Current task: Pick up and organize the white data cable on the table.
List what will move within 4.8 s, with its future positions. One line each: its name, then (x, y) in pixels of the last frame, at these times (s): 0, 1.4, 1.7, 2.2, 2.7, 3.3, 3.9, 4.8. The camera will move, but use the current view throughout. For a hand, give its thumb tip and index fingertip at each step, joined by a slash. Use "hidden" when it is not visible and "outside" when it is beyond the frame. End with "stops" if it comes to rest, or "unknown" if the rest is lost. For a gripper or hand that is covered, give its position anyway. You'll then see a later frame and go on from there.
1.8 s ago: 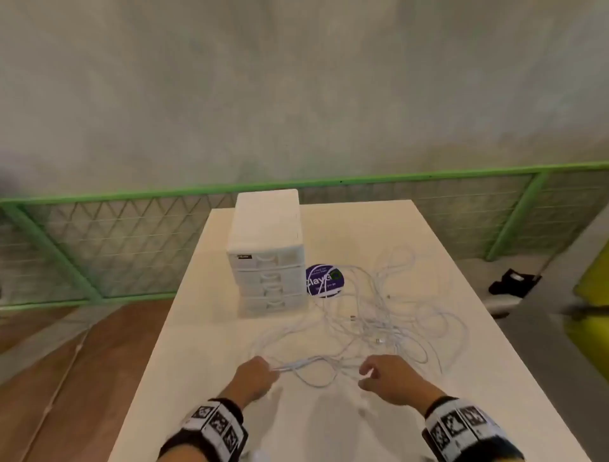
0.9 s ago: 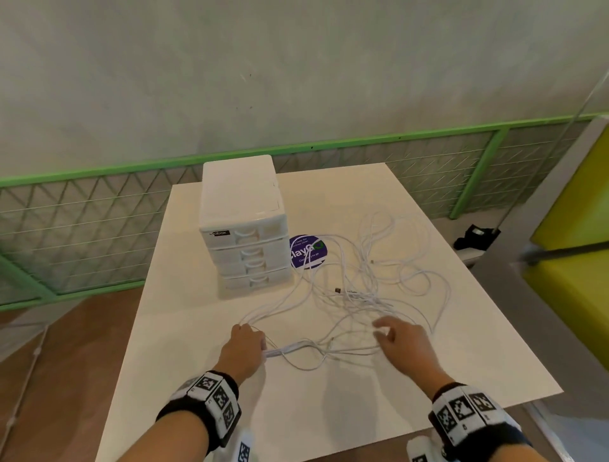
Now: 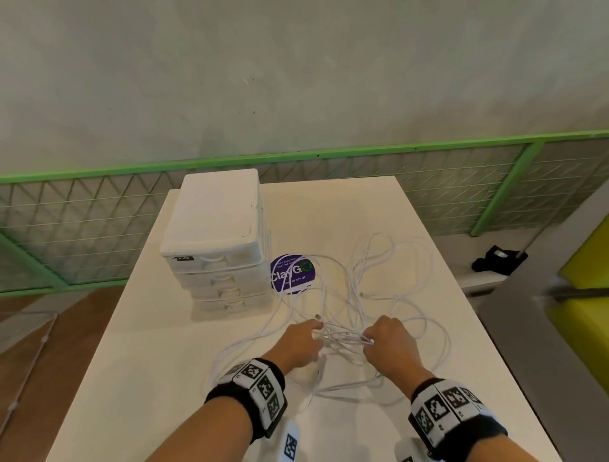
white data cable bundle: (347, 333) (328, 319) (330, 313) (332, 315) (331, 320) (334, 326) (335, 332) (333, 323)
left hand: (322, 337)/(322, 324) (307, 277)/(309, 280) (339, 245)/(346, 237) (294, 207)/(308, 219) (250, 191)/(276, 206) (268, 194)/(289, 215) (252, 189)/(275, 210) (269, 191)/(287, 216)
right hand: (370, 338)/(362, 333) (415, 186)/(394, 208) (381, 205)/(361, 222) (350, 304)/(359, 313) (395, 362)/(400, 363) (360, 335)/(375, 353) (384, 378)/(388, 381) (372, 237)/(382, 233)

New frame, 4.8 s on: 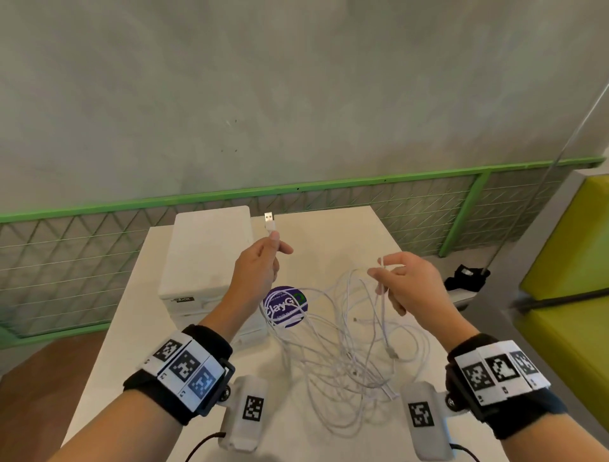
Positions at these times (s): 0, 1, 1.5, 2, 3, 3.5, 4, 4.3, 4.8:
white data cable bundle: (343, 352) (339, 333) (338, 351) (353, 333) (322, 293) (254, 196) (252, 319) (253, 339) (73, 259)
left hand: (274, 230)/(292, 252) (328, 224)/(347, 220) (310, 202)/(335, 223) (136, 129)/(174, 150) (305, 190)/(299, 227) (118, 167)/(102, 208) (260, 211)/(271, 240) (260, 226)/(260, 272) outside
right hand: (370, 267)/(377, 263) (328, 281)/(330, 297) (309, 294)/(321, 296) (392, 297)/(409, 311) (289, 233)/(307, 229) (414, 217)/(420, 233) (256, 318)/(272, 312) (260, 277)/(279, 254) (396, 201)/(398, 208)

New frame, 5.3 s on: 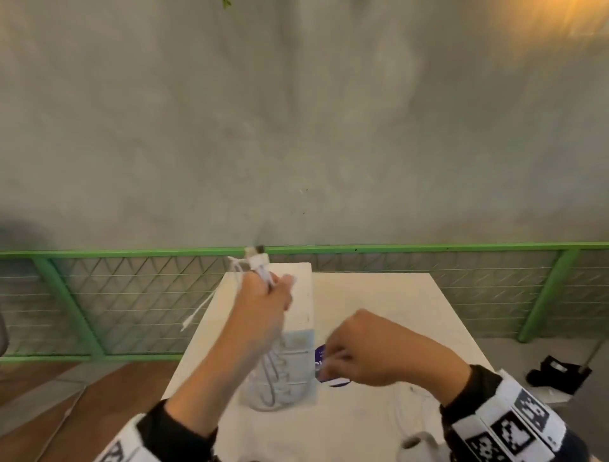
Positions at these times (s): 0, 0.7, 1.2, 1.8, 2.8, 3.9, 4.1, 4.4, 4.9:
white data cable bundle: (268, 362) (210, 307) (222, 298) (316, 357) (218, 296) (237, 307) (252, 311) (258, 309) (292, 327)
left hand: (287, 273)/(285, 289) (174, 240)/(181, 265) (207, 227)/(213, 253) (325, 276)/(321, 293) (198, 232)/(201, 257) (227, 239)/(215, 255) (243, 237)/(230, 254) (247, 240)/(235, 255) (288, 243)/(283, 264)
right hand: (313, 367)/(332, 366) (404, 281)/(410, 298) (383, 316)/(381, 322) (330, 320)/(353, 315) (354, 280)/(347, 283) (347, 336)/(362, 262) (344, 325)/(349, 280) (352, 355)/(358, 298) (306, 309)/(298, 292)

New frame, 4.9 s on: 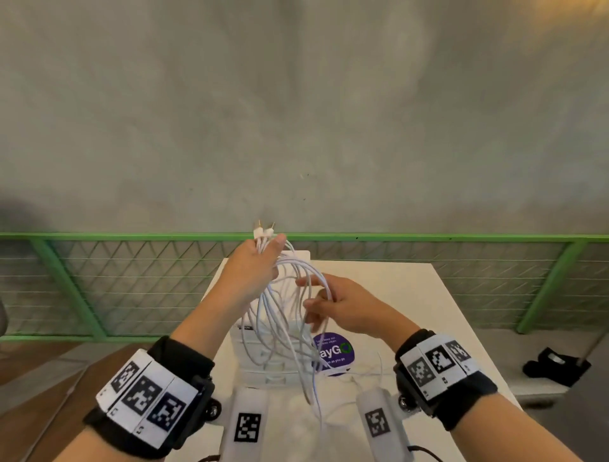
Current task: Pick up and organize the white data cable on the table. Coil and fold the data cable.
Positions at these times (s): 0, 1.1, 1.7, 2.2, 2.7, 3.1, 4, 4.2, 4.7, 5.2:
white data cable bundle: (285, 319) (286, 279) (295, 332) (232, 279) (318, 324) (404, 395) (382, 387) (387, 376) stops
left hand: (284, 231)/(277, 253) (314, 256)/(289, 261) (307, 250)/(301, 268) (208, 210)/(215, 230) (317, 258)/(307, 271) (401, 331)/(383, 337) (322, 262)/(336, 278) (310, 277)/(315, 274) (276, 270)/(283, 274) (271, 262)/(274, 263)
right hand: (301, 301)/(294, 283) (296, 321)/(299, 322) (344, 290)/(366, 292) (412, 296)/(404, 297) (429, 332)/(425, 336) (422, 338)/(422, 338) (345, 328)/(339, 323) (363, 302)/(360, 317) (357, 300)/(345, 294) (395, 342)/(383, 302)

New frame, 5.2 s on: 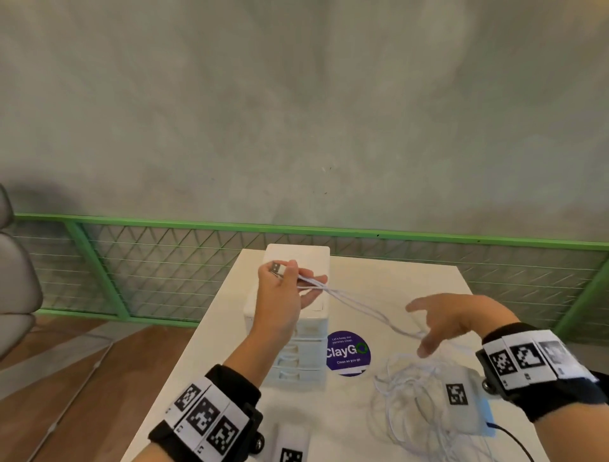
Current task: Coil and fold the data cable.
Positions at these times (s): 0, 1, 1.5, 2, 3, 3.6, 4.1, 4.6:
white data cable bundle: (409, 386) (396, 388) (417, 403) (393, 404) (309, 330) (279, 308) (274, 324) (280, 323)
left hand: (291, 258)/(294, 259) (321, 312)/(330, 319) (291, 309)/(286, 338) (252, 295)/(256, 313) (316, 289)/(317, 316) (269, 269)/(281, 283) (236, 242)/(256, 276) (263, 278)/(277, 293)
right hand: (418, 350)/(406, 306) (339, 324)/(346, 345) (383, 265)/(393, 294) (359, 306)/(364, 267) (300, 265)/(289, 276) (275, 326)/(276, 346) (279, 320)/(290, 355) (286, 314)/(291, 342)

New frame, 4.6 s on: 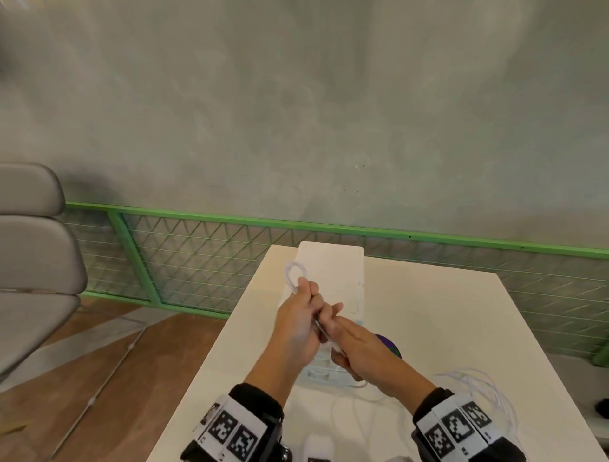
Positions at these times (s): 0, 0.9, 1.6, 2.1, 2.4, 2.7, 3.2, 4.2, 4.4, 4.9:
white data cable bundle: (319, 324) (343, 309) (297, 311) (333, 323) (347, 335) (356, 328) (367, 320) (358, 328) (358, 325) (342, 315)
left hand: (302, 277)/(317, 293) (177, 251)/(196, 262) (243, 255)/(259, 265) (332, 272)/(361, 319) (380, 359)/(365, 357) (381, 340)/(368, 356) (387, 320)/(375, 312) (365, 297)/(370, 316) (359, 296)/(367, 321) (345, 288)/(354, 315)
right hand: (325, 315)/(330, 344) (488, 330)/(487, 329) (359, 338)/(339, 335) (326, 328)/(330, 321) (347, 312)/(348, 300) (364, 279)/(361, 298) (366, 274)/(374, 300) (363, 282)/(353, 301) (357, 284)/(341, 295) (347, 363)/(348, 366)

